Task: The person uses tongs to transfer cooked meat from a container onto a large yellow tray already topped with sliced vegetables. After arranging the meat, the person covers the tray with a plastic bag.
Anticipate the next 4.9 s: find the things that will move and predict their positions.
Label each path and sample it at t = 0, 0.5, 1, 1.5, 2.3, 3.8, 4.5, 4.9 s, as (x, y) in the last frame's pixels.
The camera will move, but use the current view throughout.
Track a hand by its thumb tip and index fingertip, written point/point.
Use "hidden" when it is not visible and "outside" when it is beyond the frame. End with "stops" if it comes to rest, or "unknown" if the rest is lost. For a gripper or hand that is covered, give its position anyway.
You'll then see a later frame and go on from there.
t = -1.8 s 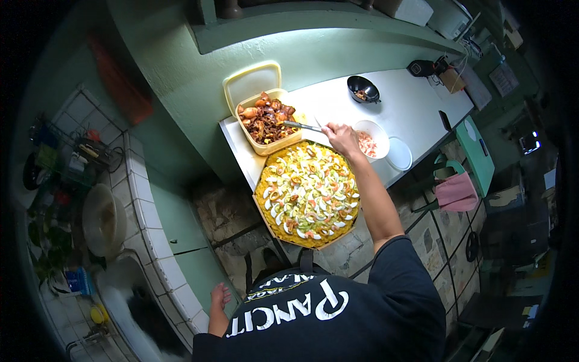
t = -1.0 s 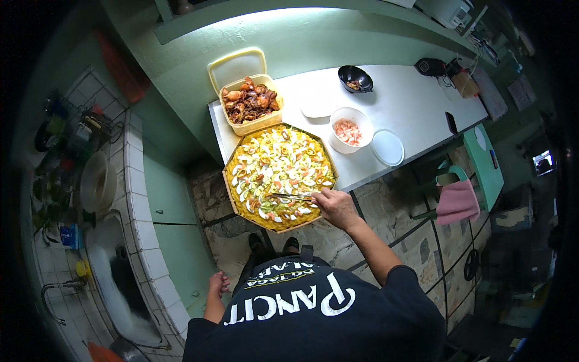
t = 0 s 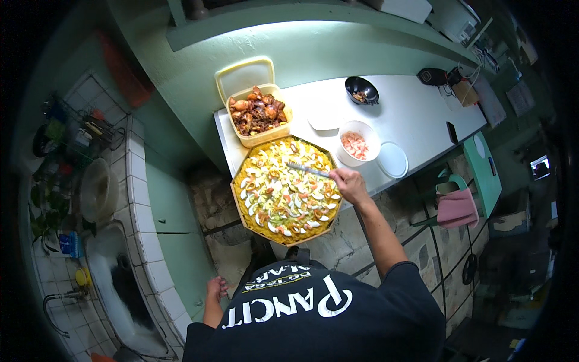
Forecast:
metal tongs: (310, 170) (275, 109) (284, 122) (277, 124) (314, 181) (290, 120) (327, 156) (262, 124)
left hand: (219, 276)/(222, 276) (212, 281)/(215, 280) (205, 265)/(208, 265) (205, 265)/(208, 265) (215, 279)/(216, 279) (220, 289)/(222, 288) (218, 280)/(219, 279) (217, 285)/(219, 284)
right hand: (331, 171)/(333, 174) (275, 104)/(278, 105) (287, 109)/(290, 111) (290, 125)/(297, 126) (338, 182)/(339, 183) (304, 122)/(309, 123) (348, 161)/(349, 165) (272, 123)/(278, 123)

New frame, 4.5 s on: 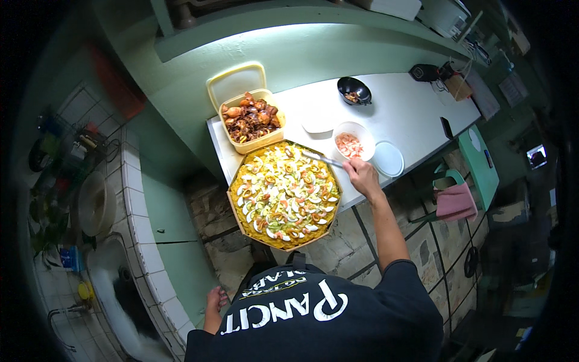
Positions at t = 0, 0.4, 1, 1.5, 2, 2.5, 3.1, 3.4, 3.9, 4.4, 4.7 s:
metal tongs: (324, 159) (257, 130) (263, 130) (271, 120) (272, 127) (269, 129) (333, 188) (329, 204) (285, 126) (275, 122) (277, 127)
left hand: (220, 286)/(221, 286) (219, 292)/(221, 291) (219, 293)/(221, 291) (219, 292)/(221, 292) (217, 289)/(218, 288) (218, 281)/(220, 281) (223, 294)/(225, 294) (217, 270)/(220, 271) (216, 285)/(217, 285) (208, 278)/(210, 279) (203, 267)/(205, 267)
right hand: (344, 164)/(346, 167) (267, 128)/(273, 128) (268, 127)/(276, 127) (282, 116)/(287, 117) (280, 125)/(285, 126) (279, 129)/(284, 129) (350, 196)/(351, 189) (348, 216)/(349, 209) (297, 127)/(302, 126) (276, 111)/(281, 109) (284, 114)/(289, 110)

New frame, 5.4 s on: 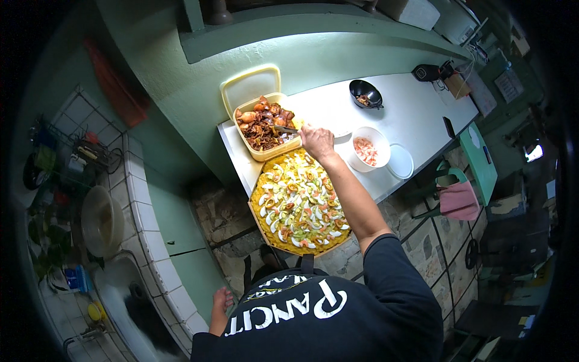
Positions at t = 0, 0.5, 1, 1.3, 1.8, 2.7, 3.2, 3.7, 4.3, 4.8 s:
metal tongs: (289, 130) (328, 156) (327, 193) (308, 139) (268, 127) (275, 122) (341, 208) (343, 196) (291, 130) (291, 135)
left hand: (225, 287)/(226, 287) (234, 294)/(235, 293) (236, 292)/(238, 291) (240, 299)/(241, 298) (238, 305)/(238, 303) (233, 302)/(234, 301) (236, 292)/(237, 292) (236, 292)/(237, 292) (226, 294)/(226, 293) (217, 284)/(218, 284)
right hand: (300, 131)/(305, 131) (338, 163)/(338, 171) (346, 195)/(347, 195) (326, 148)/(326, 149) (279, 131)/(281, 131) (290, 126)/(293, 125) (362, 217)/(362, 209) (361, 204)/(361, 198) (297, 121)/(301, 120) (302, 135)/(302, 133)

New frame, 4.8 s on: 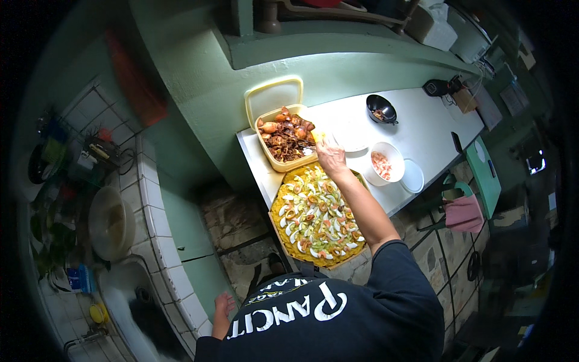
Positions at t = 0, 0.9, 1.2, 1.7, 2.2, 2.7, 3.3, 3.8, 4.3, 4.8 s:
metal tongs: (310, 148) (331, 187) (327, 141) (314, 139) (317, 144) (317, 132) (318, 205) (317, 195) (294, 144) (300, 143)
left hand: (227, 292)/(227, 291) (231, 297)/(232, 296) (233, 301)/(233, 300) (231, 302)/(231, 302) (228, 295)/(227, 295) (233, 301)/(233, 302) (241, 307)/(241, 307) (242, 307)/(242, 307) (233, 305)/(235, 304) (230, 300)/(231, 299)
right hand: (322, 148)/(322, 146) (348, 194)/(347, 194) (342, 148)/(344, 148) (325, 131)/(327, 130) (325, 141)/(329, 140) (328, 140)/(333, 141) (342, 206)/(342, 210) (339, 195)/(339, 195) (305, 142)/(304, 141) (314, 140)/(317, 140)

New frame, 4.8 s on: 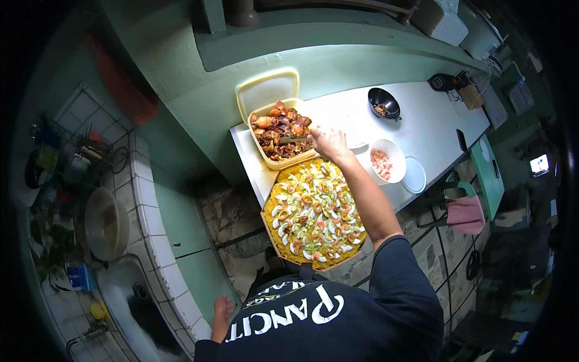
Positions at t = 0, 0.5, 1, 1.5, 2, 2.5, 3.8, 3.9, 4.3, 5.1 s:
metal tongs: (296, 139) (299, 137) (328, 179) (362, 187) (360, 178) (355, 191) (312, 140) (310, 139) (308, 140) (349, 215)
left hand: (226, 295)/(226, 294) (227, 298)/(228, 297) (230, 299)/(230, 298) (233, 298)/(233, 297) (238, 306)/(237, 306) (236, 305)/(236, 304) (231, 310)/(231, 309) (230, 309)/(229, 308) (219, 293)/(220, 292) (231, 299)/(232, 299)
right hand: (310, 137)/(314, 136) (318, 138)/(320, 138) (353, 182)/(351, 183) (381, 194)/(380, 196) (375, 184)/(374, 187) (374, 200)/(375, 201) (323, 139)/(327, 139) (323, 136)/(327, 136) (322, 142)/(320, 137) (374, 221)/(373, 218)

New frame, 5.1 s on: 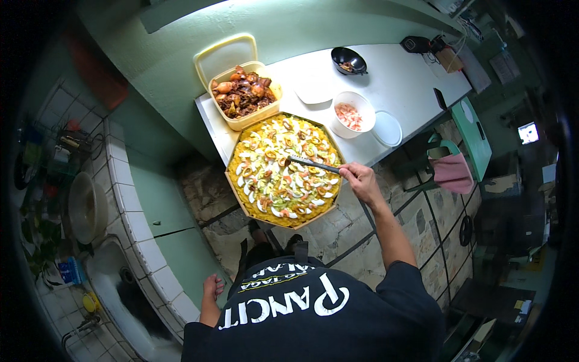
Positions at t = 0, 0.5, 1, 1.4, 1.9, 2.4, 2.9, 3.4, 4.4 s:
metal tongs: (315, 165) (341, 163) (283, 162) (292, 172) (296, 153) (259, 88) (247, 99) (236, 109) (243, 108)
left hand: (215, 274)/(216, 274) (225, 283)/(226, 283) (228, 284)/(228, 283) (228, 285)/(229, 284) (225, 284)/(226, 284) (217, 287)/(219, 287) (211, 278)/(212, 279) stops
right hand: (342, 169)/(341, 167) (365, 173)/(363, 171) (303, 164)/(306, 165) (312, 174)/(314, 171) (321, 154)/(324, 159) (272, 88)/(278, 89) (259, 95)/(262, 94) (250, 103)/(254, 104) (250, 105)/(251, 103)

